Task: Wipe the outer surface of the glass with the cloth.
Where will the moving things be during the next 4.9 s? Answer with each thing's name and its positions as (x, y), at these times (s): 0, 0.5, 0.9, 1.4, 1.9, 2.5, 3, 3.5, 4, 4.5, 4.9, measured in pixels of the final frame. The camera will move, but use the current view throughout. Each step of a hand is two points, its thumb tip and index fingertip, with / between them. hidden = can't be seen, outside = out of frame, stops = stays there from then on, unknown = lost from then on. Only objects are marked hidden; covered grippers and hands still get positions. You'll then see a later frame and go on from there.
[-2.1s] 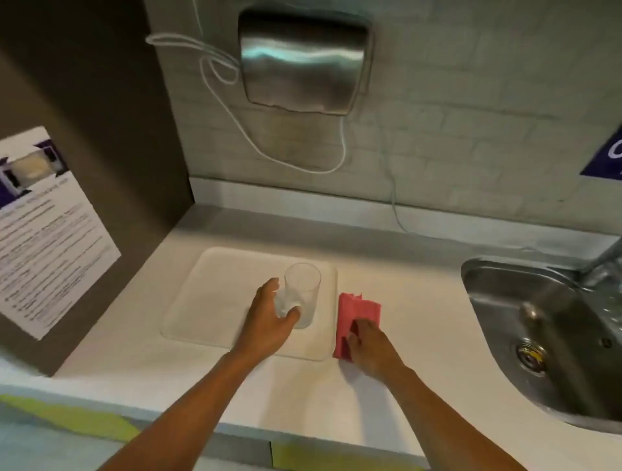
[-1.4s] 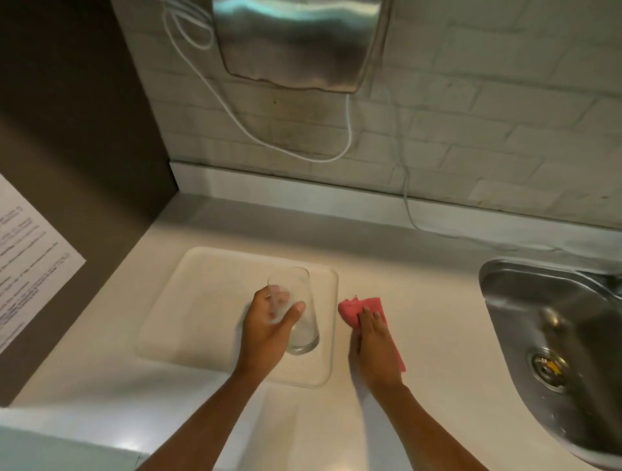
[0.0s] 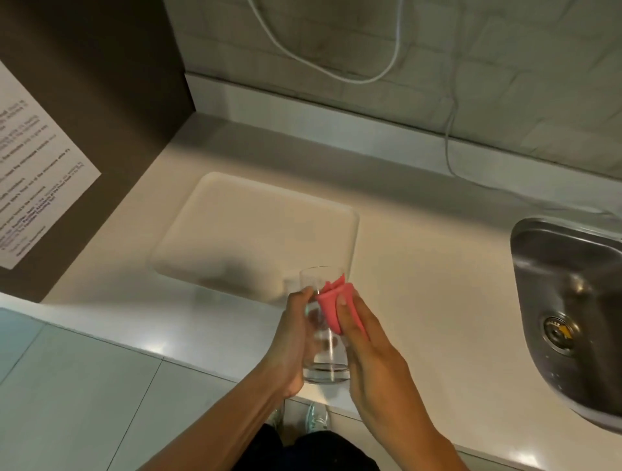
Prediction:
clear drinking glass: (324, 328) (333, 337) (332, 343) (325, 334) (341, 342) (327, 318) (328, 330) (323, 329) (326, 320) (316, 297) (313, 302)
pink cloth: (336, 304) (349, 293) (351, 288) (340, 306) (353, 283) (343, 286) (338, 289) (333, 327) (343, 305) (328, 337) (326, 342)
left hand: (308, 288)/(341, 296) (321, 296)/(346, 305) (322, 300)/(351, 311) (313, 293)/(349, 297) (328, 301)/(358, 311) (317, 282)/(348, 296) (315, 290)/(347, 304) (309, 287)/(341, 304) (305, 284)/(340, 297) (298, 272)/(331, 288) (295, 277)/(327, 293)
right hand: (352, 345)/(337, 301) (359, 339)/(345, 287) (354, 322)/(349, 275) (341, 326)/(354, 282) (360, 299)/(362, 262) (348, 305)/(349, 269) (348, 314)/(351, 270) (339, 354)/(342, 302) (350, 321)/(355, 280) (331, 365)/(338, 313) (334, 366)/(338, 317)

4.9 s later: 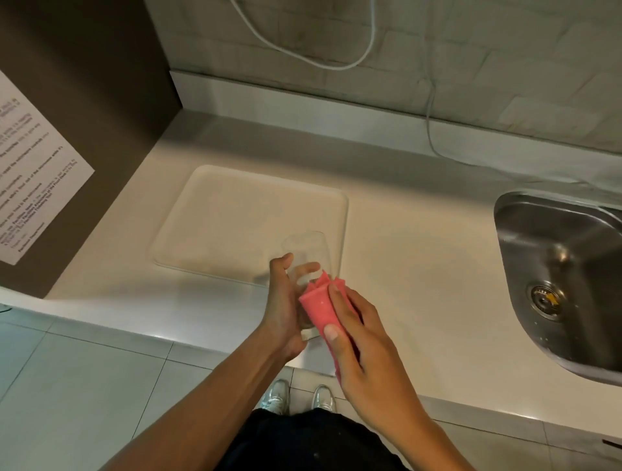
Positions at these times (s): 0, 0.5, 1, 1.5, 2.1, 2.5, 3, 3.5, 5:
clear drinking glass: (308, 277) (329, 302) (318, 304) (332, 300) (336, 299) (324, 296) (323, 293) (320, 290) (320, 304)
pink cloth: (322, 305) (335, 257) (321, 271) (343, 253) (340, 241) (326, 253) (341, 271) (326, 245) (321, 264)
left hand: (289, 254)/(321, 268) (313, 262)/(347, 274) (305, 257)/(344, 269) (314, 253)/(343, 274) (316, 251)/(352, 269) (304, 247)/(345, 263) (293, 245)/(332, 267) (293, 248)/(336, 266) (295, 249)/(340, 263)
right hand: (330, 326)/(331, 283) (345, 274)/(350, 237) (327, 294)/(324, 250) (355, 272)/(358, 235) (350, 256)/(353, 220) (337, 274)/(338, 233) (344, 279)/(339, 245) (337, 265)/(338, 229) (328, 286)/(326, 245)

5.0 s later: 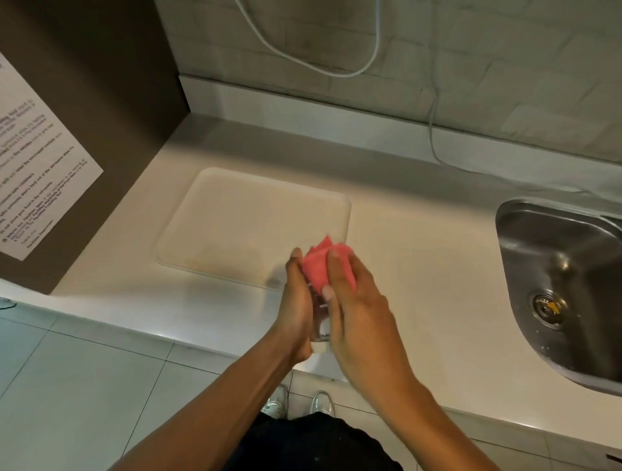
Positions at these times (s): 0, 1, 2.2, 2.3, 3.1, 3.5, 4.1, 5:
clear drinking glass: (320, 306) (322, 302) (332, 307) (331, 307) (319, 309) (322, 307) (311, 284) (322, 301)
pink cloth: (322, 265) (329, 266) (336, 257) (335, 259) (327, 276) (331, 277) (318, 281) (338, 278)
left hand: (297, 251)/(341, 266) (295, 256)/(345, 273) (317, 252)/(340, 269) (318, 253)/(344, 268) (303, 252)/(338, 266) (297, 251)/(340, 268) (290, 238)/(335, 262) (297, 250)/(341, 280)
right hand: (328, 287)/(327, 247) (335, 287)/(339, 247) (345, 280)/(336, 250) (345, 286)/(340, 254) (335, 297)/(336, 255) (340, 300)/(343, 258) (328, 303)/(328, 261) (348, 288)/(345, 257)

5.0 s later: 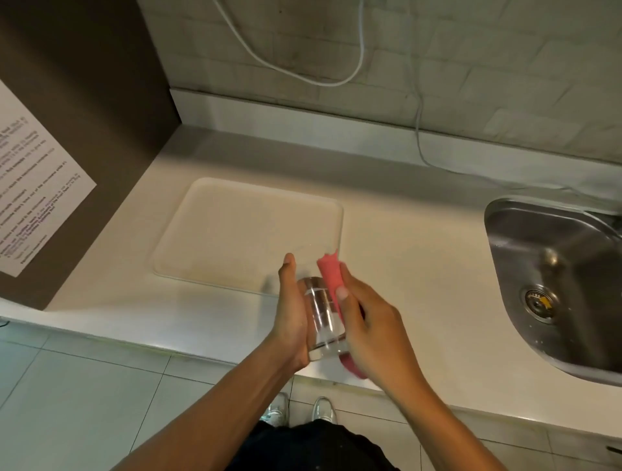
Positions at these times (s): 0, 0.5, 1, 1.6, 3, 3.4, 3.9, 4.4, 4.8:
clear drinking glass: (319, 304) (311, 297) (311, 312) (313, 309) (321, 297) (317, 297) (328, 306) (303, 283) (301, 276)
pink cloth: (332, 280) (315, 258) (318, 281) (314, 275) (339, 276) (326, 272) (332, 249) (315, 291) (313, 290)
left hand: (292, 255)/(336, 282) (285, 247)/(333, 264) (284, 258)/(328, 276) (290, 257)/(336, 277) (290, 248)/(329, 271) (285, 249)/(325, 271) (297, 257)/(337, 283) (275, 244)/(322, 265) (272, 241)/(318, 265)
right hand: (342, 289)/(339, 259) (327, 279)/(327, 243) (328, 299)/(327, 263) (326, 293)/(321, 258) (341, 286)/(333, 258) (335, 290)/(332, 256) (344, 264)/(342, 234) (325, 311)/(324, 271) (323, 308)/(322, 270)

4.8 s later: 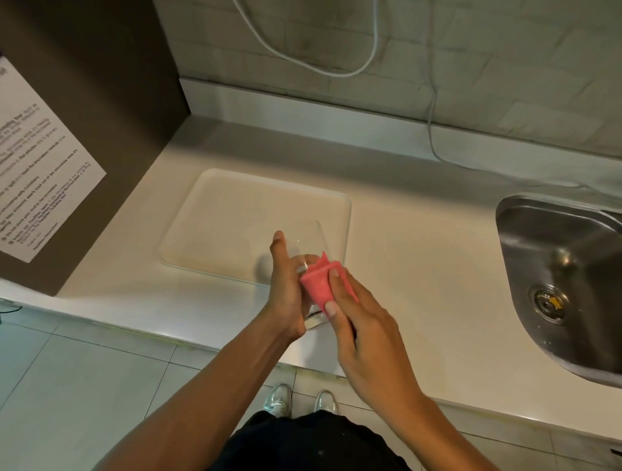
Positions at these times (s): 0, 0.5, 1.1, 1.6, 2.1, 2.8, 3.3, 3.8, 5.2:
clear drinking glass: (308, 270) (321, 291) (324, 296) (337, 294) (333, 285) (321, 287) (317, 277) (334, 288) (321, 263)
pink cloth: (321, 284) (331, 260) (337, 267) (345, 241) (348, 255) (330, 250) (328, 254) (350, 247) (348, 270)
left hand: (280, 233)/(325, 259) (293, 242)/(340, 268) (298, 245)/(339, 274) (303, 247)/(347, 278) (299, 236)/(351, 261) (301, 232)/(332, 249) (293, 228)/(336, 247) (305, 235)/(346, 265) (285, 220)/(339, 246)
right hand: (330, 302)/(330, 264) (343, 277)/(342, 245) (349, 277)/(346, 247) (358, 254)/(353, 227) (360, 270)/(357, 239) (342, 264)/(341, 231) (336, 277)/(340, 236) (359, 259)/(356, 227) (358, 274)/(351, 244)

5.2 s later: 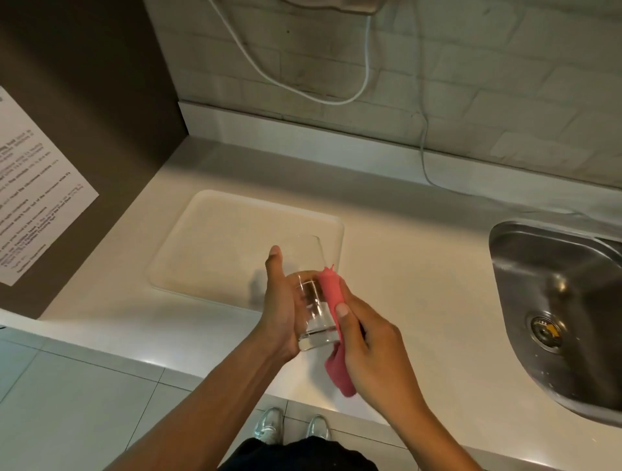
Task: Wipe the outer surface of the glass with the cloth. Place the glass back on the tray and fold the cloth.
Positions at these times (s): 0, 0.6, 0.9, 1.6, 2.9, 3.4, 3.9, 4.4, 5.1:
clear drinking glass: (308, 292) (300, 292) (295, 292) (298, 272) hidden (298, 318) (289, 302) (294, 285) (283, 246)
pink cloth: (333, 303) (323, 308) (316, 305) (315, 299) (298, 301) (302, 300) (303, 291) (339, 301) (389, 315)
left hand: (273, 248)/(327, 274) (266, 251)/(321, 273) (261, 253)/(314, 272) (300, 251)/(341, 264) (287, 265)/(330, 271) (292, 271)/(329, 278) (282, 259)/(325, 265) (269, 245)/(312, 263) (305, 254)/(279, 227)
right hand: (343, 308)/(337, 275) (331, 320)/(326, 285) (327, 320)/(322, 285) (327, 313)/(325, 267) (309, 313)/(304, 264) (311, 306)/(311, 259) (309, 303)/(313, 251) (343, 264)/(320, 249) (401, 283)/(386, 260)

